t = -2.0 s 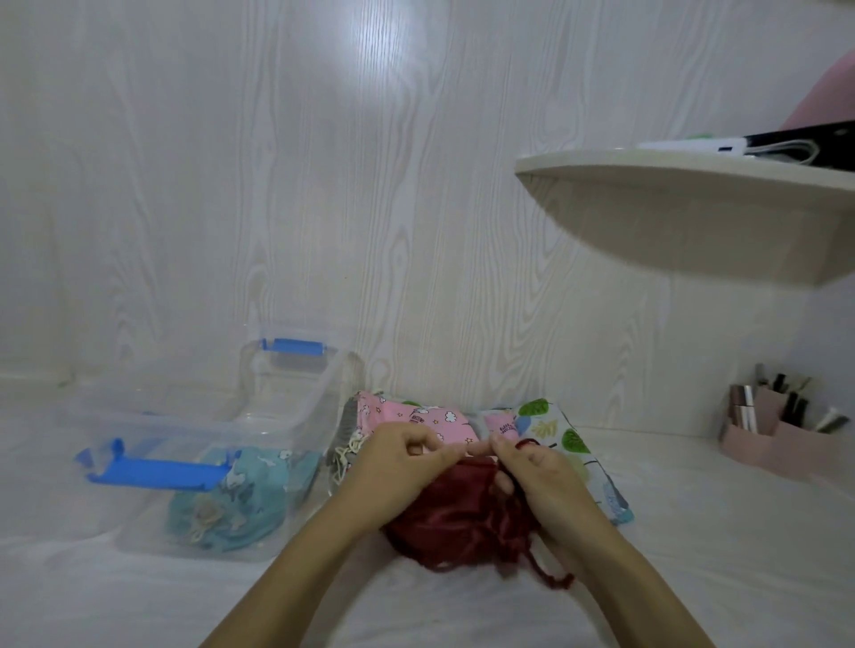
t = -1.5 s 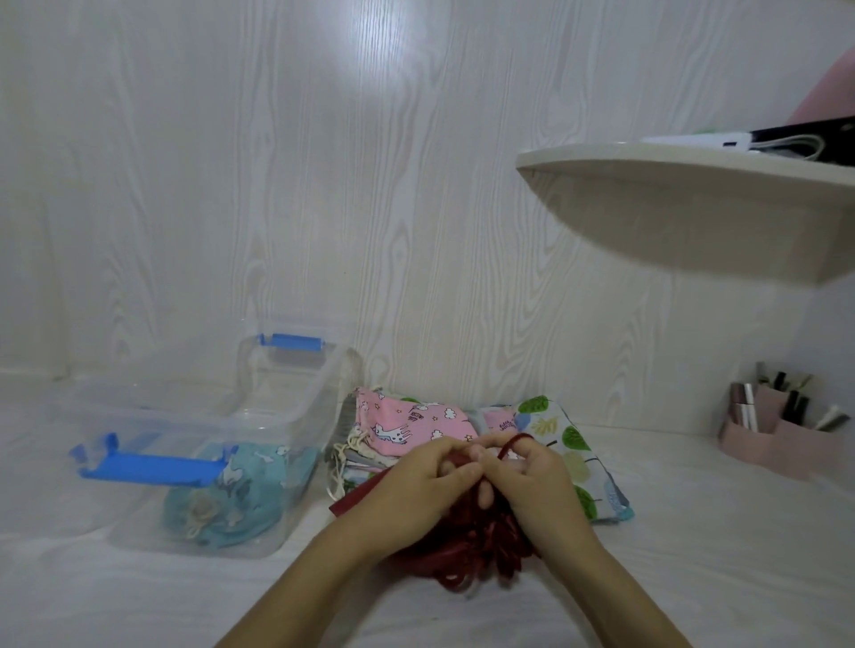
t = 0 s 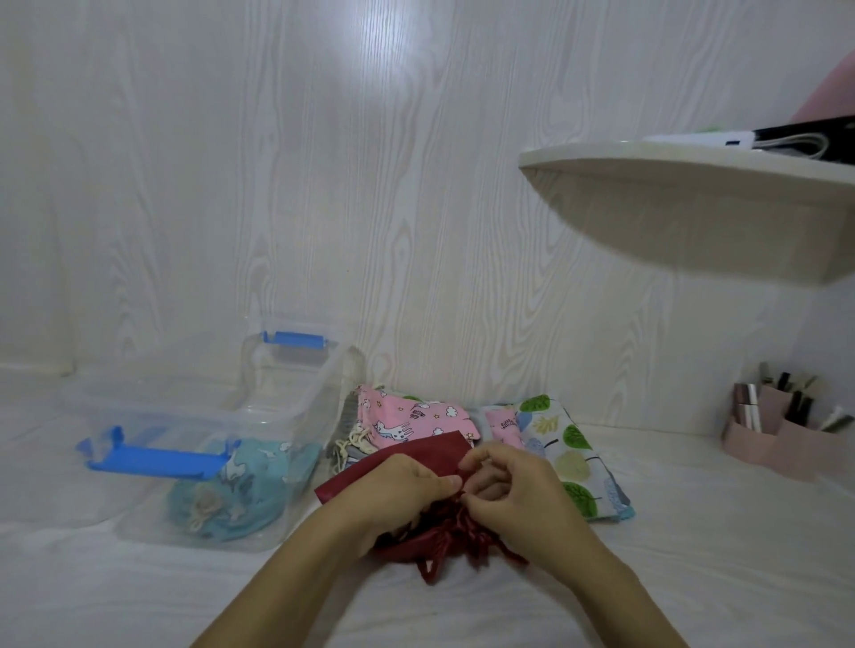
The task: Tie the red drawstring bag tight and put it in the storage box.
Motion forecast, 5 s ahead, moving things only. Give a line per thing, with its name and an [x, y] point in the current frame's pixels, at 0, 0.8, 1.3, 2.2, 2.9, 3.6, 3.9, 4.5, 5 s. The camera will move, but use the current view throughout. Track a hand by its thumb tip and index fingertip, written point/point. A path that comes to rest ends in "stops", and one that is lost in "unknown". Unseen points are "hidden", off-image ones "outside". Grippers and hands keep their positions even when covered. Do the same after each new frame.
red satin drawstring bag: [438, 508] [444, 518] [436, 513] [435, 516] [438, 505] [449, 519] [450, 517] [470, 505] [458, 498]
left hand: [465, 479]/[432, 500] [468, 460]/[467, 482] [461, 463]/[455, 491] [456, 460]/[435, 488] [453, 462]/[441, 485] [460, 493]/[440, 501] [451, 494]/[433, 507] [482, 533]/[456, 526] [447, 519]/[417, 505]
right hand: [468, 500]/[457, 485] [464, 481]/[447, 494] [471, 480]/[457, 489] [450, 481]/[447, 477] [506, 451]/[501, 459] [510, 453]/[527, 463] [514, 431]/[526, 460] [505, 432]/[527, 471] [499, 518]/[528, 535]

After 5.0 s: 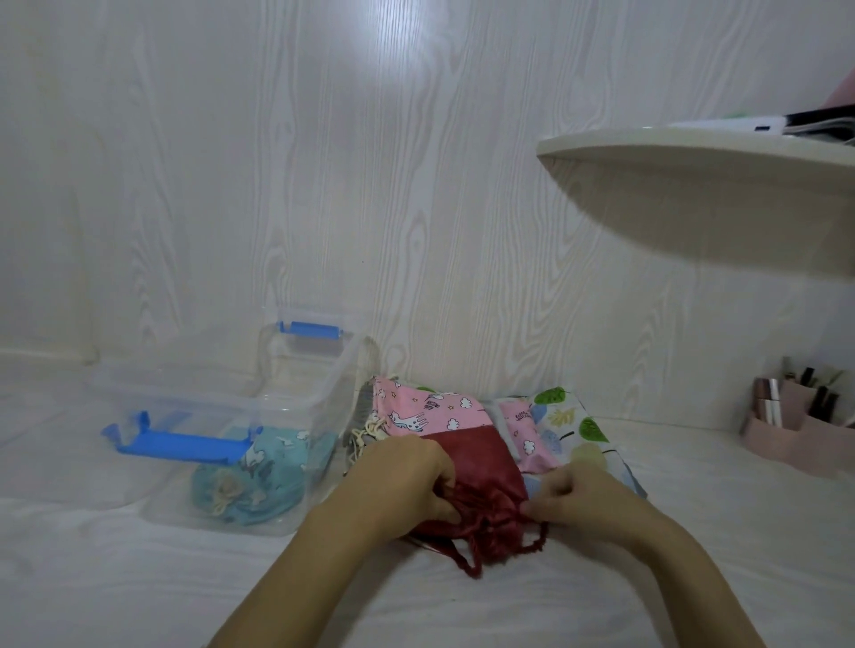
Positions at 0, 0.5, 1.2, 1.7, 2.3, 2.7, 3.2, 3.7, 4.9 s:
red satin drawstring bag: [474, 488] [468, 492] [447, 509] [452, 509] [451, 513] [446, 513] [445, 515] [450, 517] [462, 498]
left hand: [463, 508]/[434, 494] [481, 542]/[455, 502] [439, 468]/[467, 456] [463, 415]/[485, 393] [488, 476]/[475, 493] [475, 465]/[467, 485] [467, 469]/[462, 499] [473, 465]/[470, 467] [482, 451]/[463, 469]
right hand: [515, 508]/[545, 526] [467, 520]/[481, 531] [470, 494]/[481, 478] [468, 482]/[457, 501] [474, 469]/[471, 472] [472, 484]/[485, 472] [477, 474]/[461, 454] [480, 472]/[469, 462] [507, 439]/[507, 459]

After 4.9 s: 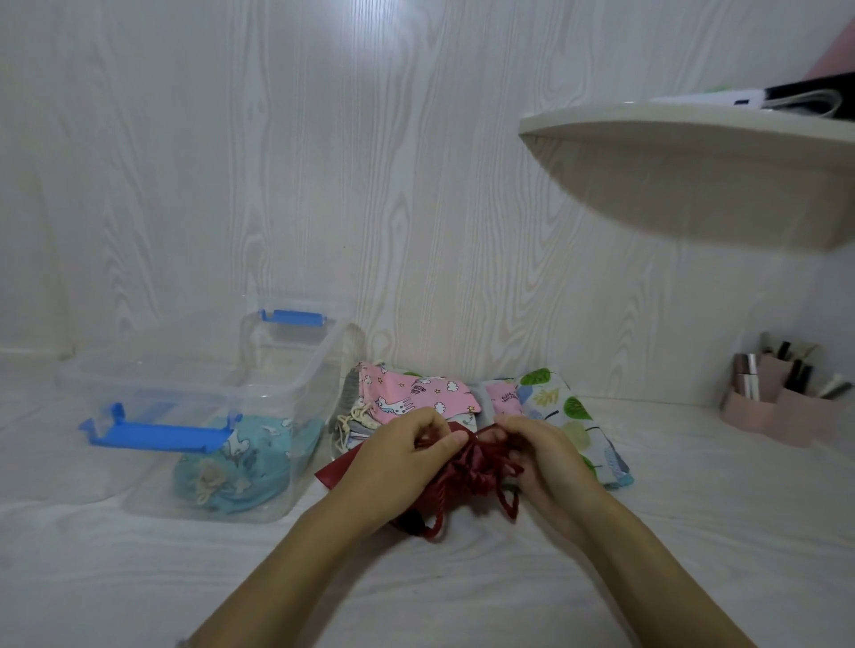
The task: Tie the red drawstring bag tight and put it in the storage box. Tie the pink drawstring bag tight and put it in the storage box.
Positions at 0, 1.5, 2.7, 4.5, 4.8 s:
red satin drawstring bag: [448, 478] [466, 397] [258, 381] [234, 432] [234, 432]
pink unicorn drawstring bag: [417, 397] [417, 397] [417, 397] [406, 378] [461, 408]
left hand: [466, 432]/[448, 451] [432, 394]/[427, 349] [242, 304]/[227, 392] [388, 397]/[381, 362] [429, 351]/[425, 356]
right hand: [491, 419]/[491, 439] [477, 380]/[479, 363] [248, 377]/[250, 364] [425, 373]/[410, 367] [493, 344]/[491, 347]

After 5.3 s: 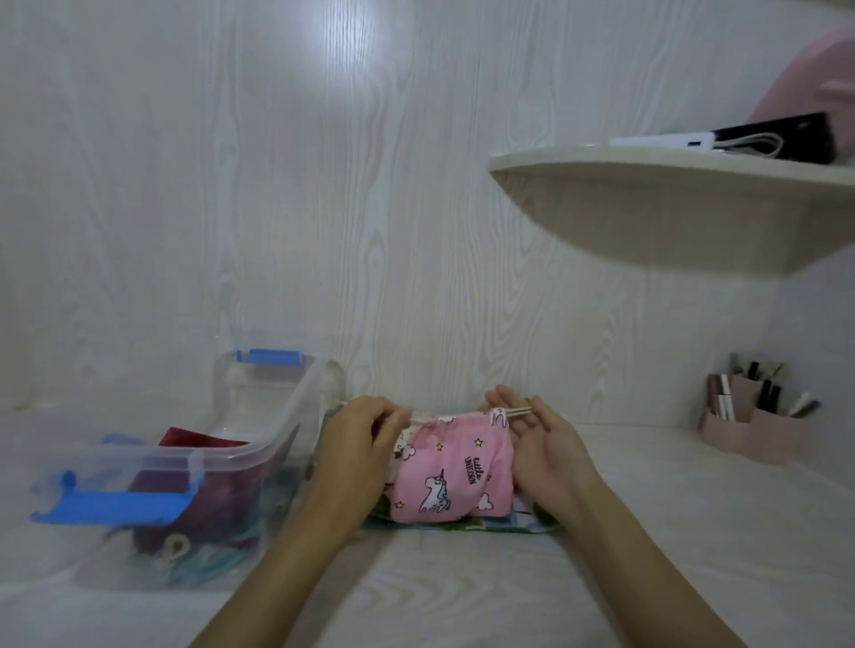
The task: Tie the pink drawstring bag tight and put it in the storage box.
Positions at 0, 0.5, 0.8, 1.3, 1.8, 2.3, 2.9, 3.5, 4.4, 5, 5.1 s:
pink unicorn drawstring bag: [450, 468] [451, 521] [447, 544] [441, 541] [449, 535] [449, 539] [452, 539] [452, 531] [447, 500] [452, 532] [454, 527]
left hand: [406, 407]/[411, 428] [422, 404]/[436, 437] [447, 432]/[454, 436] [427, 428]/[426, 425] [439, 458]/[437, 447] [442, 451]/[443, 436] [444, 456]/[458, 500] [447, 437]/[444, 480] [376, 401]/[371, 430] [452, 446]/[442, 415] [455, 462]/[445, 428]
right hand: [527, 400]/[494, 397] [479, 430]/[465, 451] [422, 483]/[418, 497] [427, 458]/[414, 486] [448, 439]/[435, 459] [446, 434]/[439, 471] [441, 453]/[434, 463] [462, 464]/[435, 471] [511, 394]/[481, 402] [444, 450]/[446, 483] [453, 442]/[445, 466]

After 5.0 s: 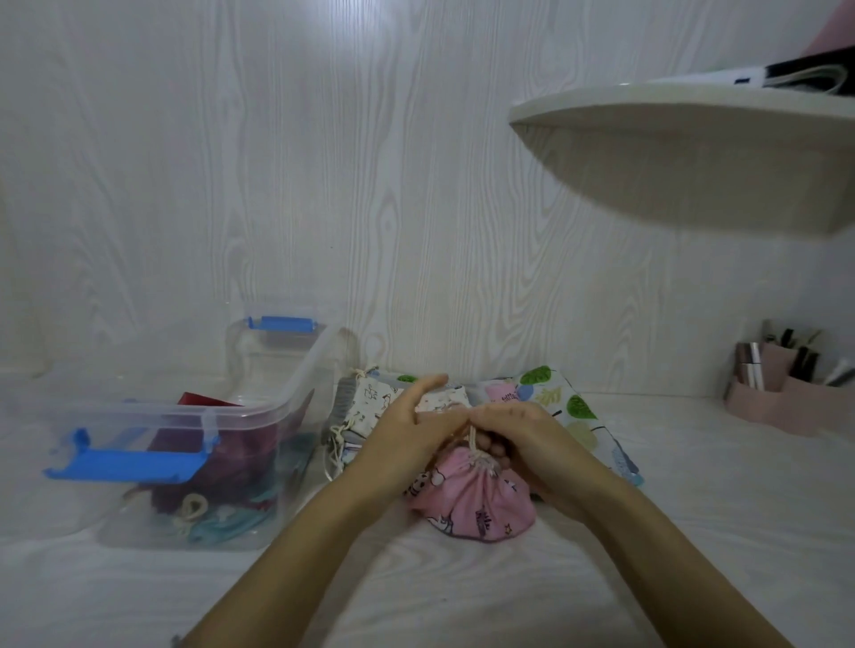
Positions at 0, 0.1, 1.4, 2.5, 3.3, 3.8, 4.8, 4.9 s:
pink unicorn drawstring bag: [473, 496] [474, 491] [474, 488] [469, 492] [468, 489] [467, 459] [476, 479] [475, 485]
left hand: [472, 409]/[461, 379] [475, 425]/[463, 392] [457, 418]/[471, 415] [465, 425]/[462, 444] [461, 420]/[458, 442] [430, 396]/[439, 403] [446, 412]/[450, 413] [444, 410]/[449, 411]
right hand: [463, 414]/[466, 447] [472, 406]/[464, 430] [474, 402]/[466, 421] [465, 424]/[456, 423] [464, 423]/[473, 411] [488, 399]/[484, 412] [475, 417]/[467, 425] [472, 423]/[463, 430]

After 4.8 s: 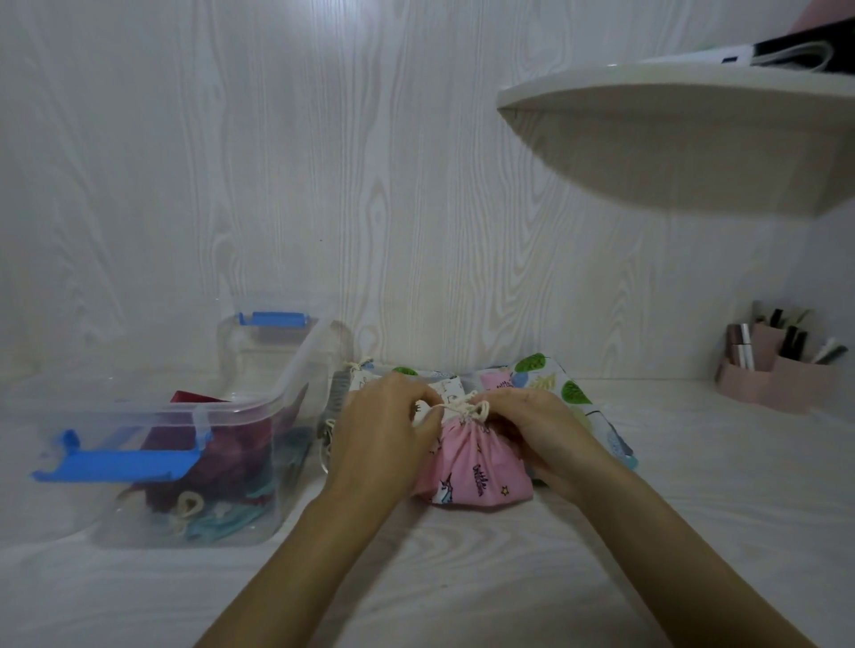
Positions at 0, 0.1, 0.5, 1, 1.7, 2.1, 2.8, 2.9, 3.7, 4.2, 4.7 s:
pink unicorn drawstring bag: [473, 466] [472, 473] [472, 493] [466, 497] [465, 488] [459, 485] [456, 480] [457, 480] [461, 484] [468, 493] [469, 484]
left hand: [441, 401]/[444, 403] [439, 400]/[443, 401] [468, 417]/[494, 402] [456, 429]/[444, 426] [450, 426]/[447, 418] [446, 426]/[453, 421] [439, 405]/[437, 436] [446, 402]/[436, 438] [450, 417]/[448, 428] [456, 429]/[461, 429] [447, 425]/[454, 447]
right hand: [470, 405]/[462, 413] [467, 412]/[458, 419] [463, 432]/[454, 441] [450, 434]/[448, 428] [451, 420]/[445, 429] [439, 415]/[428, 433] [444, 410]/[443, 418] [447, 409]/[454, 413] [443, 416]/[442, 404] [467, 423]/[472, 436] [488, 426]/[496, 432]

